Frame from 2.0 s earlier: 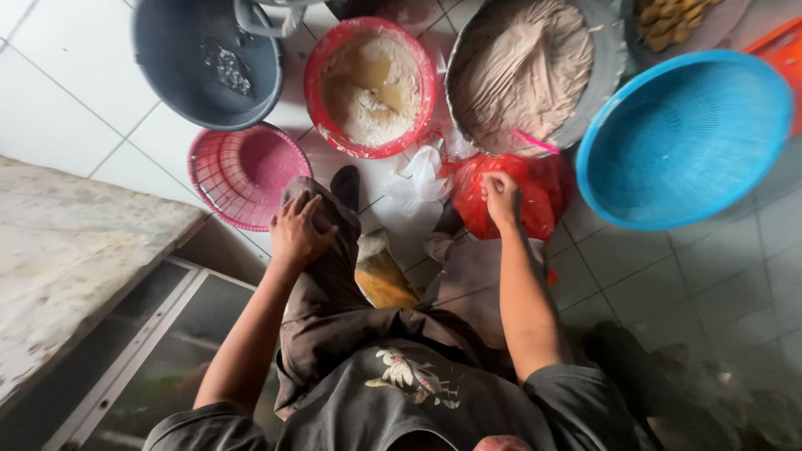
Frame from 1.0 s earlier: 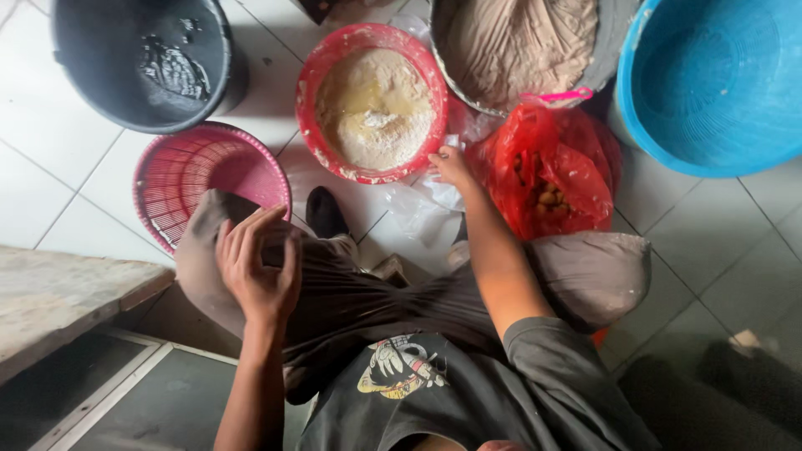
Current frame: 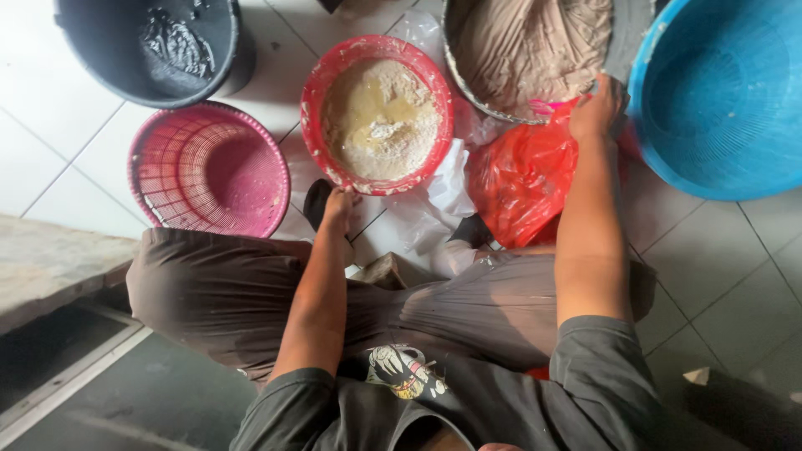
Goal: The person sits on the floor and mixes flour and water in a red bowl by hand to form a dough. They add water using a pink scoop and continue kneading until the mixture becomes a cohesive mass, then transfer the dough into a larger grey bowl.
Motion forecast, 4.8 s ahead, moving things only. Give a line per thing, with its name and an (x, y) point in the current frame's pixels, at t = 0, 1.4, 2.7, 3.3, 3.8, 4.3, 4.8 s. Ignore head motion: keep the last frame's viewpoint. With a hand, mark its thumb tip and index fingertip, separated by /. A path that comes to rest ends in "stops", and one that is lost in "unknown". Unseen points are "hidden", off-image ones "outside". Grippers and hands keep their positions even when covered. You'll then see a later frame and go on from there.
red mixing bowl: (376, 115) (383, 139) (372, 131) (381, 137) stops
dark grey water bucket: (150, 38) (150, 38) (184, 76) (205, 99) (195, 89) (171, 77) (173, 45)
left hand: (356, 169)/(362, 172) (340, 191)/(341, 185) (145, 80)/(79, 84) (202, 130)/(144, 142) (264, 63)/(264, 85) (231, 42)/(227, 34) (331, 144)/(306, 144)
right hand: (579, 68)/(590, 61) (397, 94)/(422, 96) (389, 145)/(396, 137) (400, 150)/(412, 143) (398, 156)/(411, 144) (408, 136)/(428, 130) (403, 95)/(422, 104)

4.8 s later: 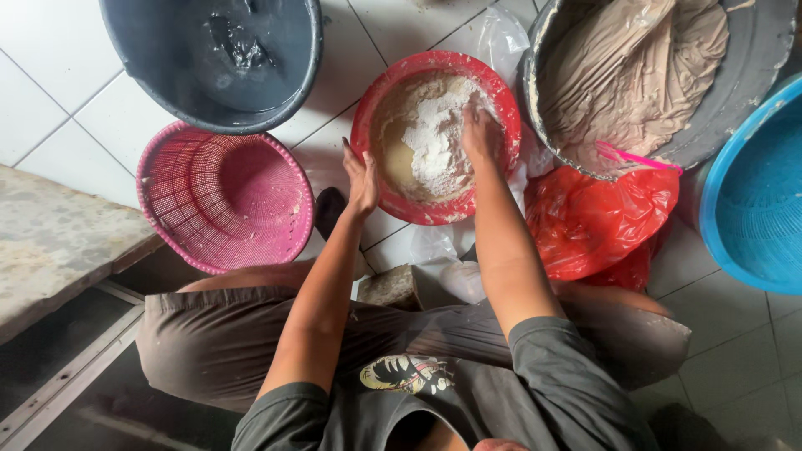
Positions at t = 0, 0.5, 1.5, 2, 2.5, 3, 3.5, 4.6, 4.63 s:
left hand: (370, 136)/(339, 124) (362, 142)/(339, 128) (347, 122)/(358, 119) (339, 116)/(360, 102) (362, 102)/(361, 98) (370, 135)/(349, 113) (365, 149)/(355, 136) (397, 188)/(382, 165) (401, 187)/(385, 165)
right hand: (463, 89)/(478, 97) (437, 85)/(467, 80) (413, 92)/(457, 67) (413, 159)/(412, 133) (420, 181)/(407, 137) (426, 147)/(422, 113) (450, 138)/(446, 121) (464, 134)/(465, 89) (464, 137)/(468, 93)

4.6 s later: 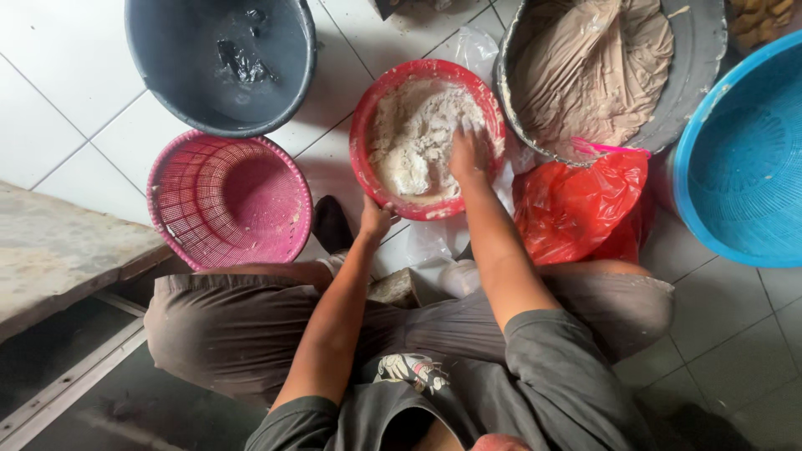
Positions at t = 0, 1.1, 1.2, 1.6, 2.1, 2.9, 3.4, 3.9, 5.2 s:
pink long-handled scoop: hidden outside outside (777, 66) (682, 88) (509, 121) (530, 105) (518, 123) (544, 126)
left hand: (394, 195)/(378, 176) (309, 183)/(310, 154) (308, 189)/(309, 159) (309, 186)/(307, 154) (319, 188)/(315, 153) (314, 199)/(306, 159) (314, 199)/(308, 158) stops
right hand: (449, 145)/(449, 104) (699, 151)/(688, 139) outside/(767, 122) (766, 84)/(742, 85) (671, 123)/(663, 123) (526, 140)/(549, 113) (543, 134)/(566, 104) (533, 140)/(554, 119) (551, 144)/(567, 130)

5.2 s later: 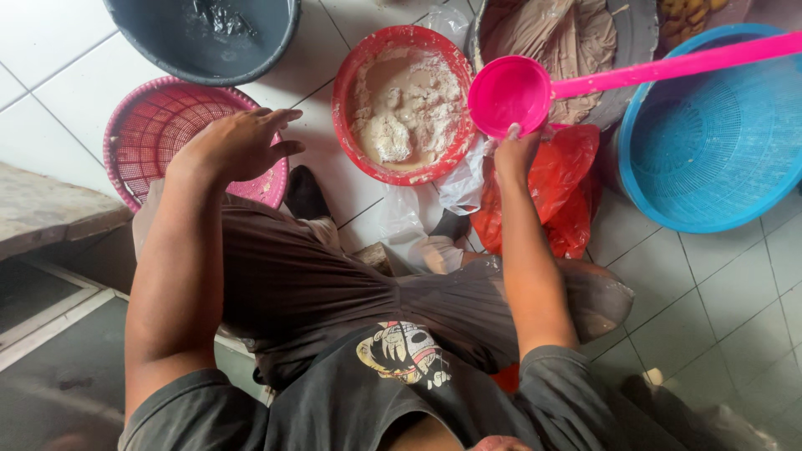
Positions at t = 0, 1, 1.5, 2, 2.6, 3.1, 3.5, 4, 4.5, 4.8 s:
blue plastic colander: (714, 129) (714, 129) (714, 129) (714, 129) (718, 130) (430, 33) (9, 64) (404, 23) (724, 169) (690, 186)
pink long-handled scoop: (510, 98) (632, 272) (610, 259) stops
green bucket: hidden hidden hidden hidden hidden (679, 146) (679, 146) (679, 146) (624, 153) (600, 157)
left hand: (302, 148)/(295, 110) (294, 125)/(298, 98) (328, 151)/(327, 129) (378, 147)/(383, 127) (374, 101)/(367, 82) (242, 106)/(239, 76) outside (271, 126)/(276, 100) (652, 120)/(634, 97) (543, 211)/(539, 174)
right hand: (514, 120)/(528, 107) (614, 264)/(613, 257) (604, 253)/(593, 243) (631, 202)/(605, 190) (666, 206)/(667, 198) (519, 120)/(518, 86) (401, 90)/(387, 80) (523, 113)/(514, 151) (692, 210)/(691, 208) (654, 214)/(645, 214)

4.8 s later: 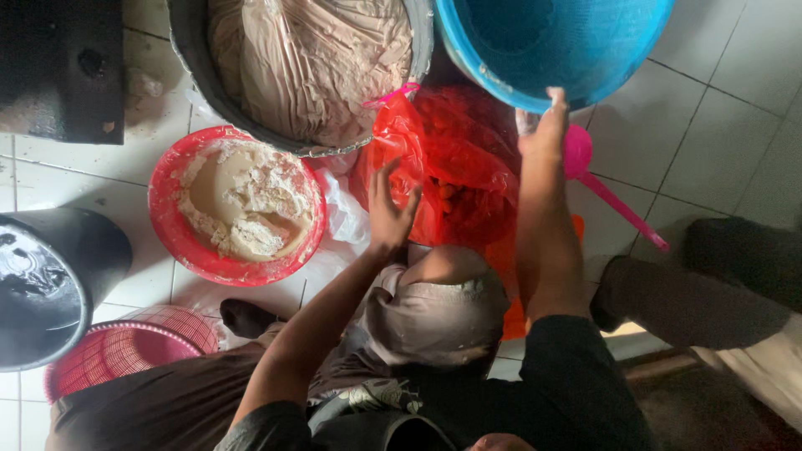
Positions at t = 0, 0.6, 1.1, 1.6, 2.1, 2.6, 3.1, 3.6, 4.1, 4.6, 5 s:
grey tub of ridged brown dough: (301, 65) (301, 65) (301, 65) (330, 60) (528, 38) outside stops
blue plastic colander: (551, 40) (603, 38) (667, 77) (690, 65) stops
green bucket: (461, 60) (519, 97) (599, 79) (608, 107) stops
red plastic bag: (445, 165) (445, 165) (445, 165) (445, 165) (445, 165) (467, 176) (456, 165) (437, 162) stops
left hand: (425, 185)/(398, 149) (433, 199)/(382, 151) (206, 102)/(175, 79) (218, 42)/(221, 49) (431, 44)/(412, 33) (325, 181)/(327, 161) (177, 277)/(177, 238) (247, 237)/(254, 201) (223, 234)/(211, 203) (221, 273)/(194, 248) (200, 221)/(185, 193)
right hand: (557, 76)/(552, 78) (609, 83)/(595, 82) (638, 102)/(615, 90) (434, 59)/(442, 59) (593, 25)/(616, 10) (436, 205)/(455, 166) (464, 182)/(475, 154) outside unknown

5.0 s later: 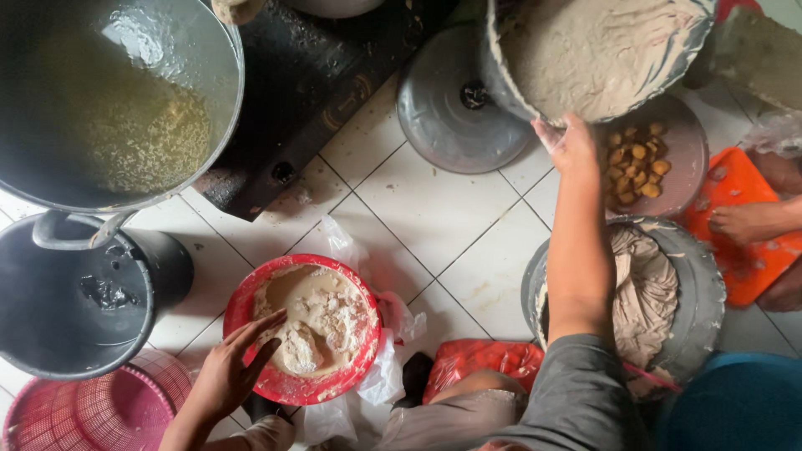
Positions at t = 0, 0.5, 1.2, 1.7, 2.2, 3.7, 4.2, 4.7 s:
red mixing bowl: (302, 328) (302, 328) (302, 328) (302, 328) (302, 328) (313, 312) (321, 309) (317, 328)
grey tub of smooth brown batter: (597, 53) (529, 115) (452, 267) (463, 280) (382, 300) stops
left hand: (276, 347)/(280, 316) (462, 138)/(408, 112) (407, 271)/(384, 215) (421, 325)/(421, 294) (154, 335)/(133, 300) (258, 337)/(246, 334) (269, 351)/(270, 357) (246, 337)/(250, 333)
right hand: (568, 107)/(553, 113) (545, 171)/(534, 165) (487, 315)/(475, 323) (507, 335)/(501, 332) (342, 322)/(338, 297) (321, 345)/(336, 281) (337, 313)/(329, 276) (358, 308)/(366, 291)

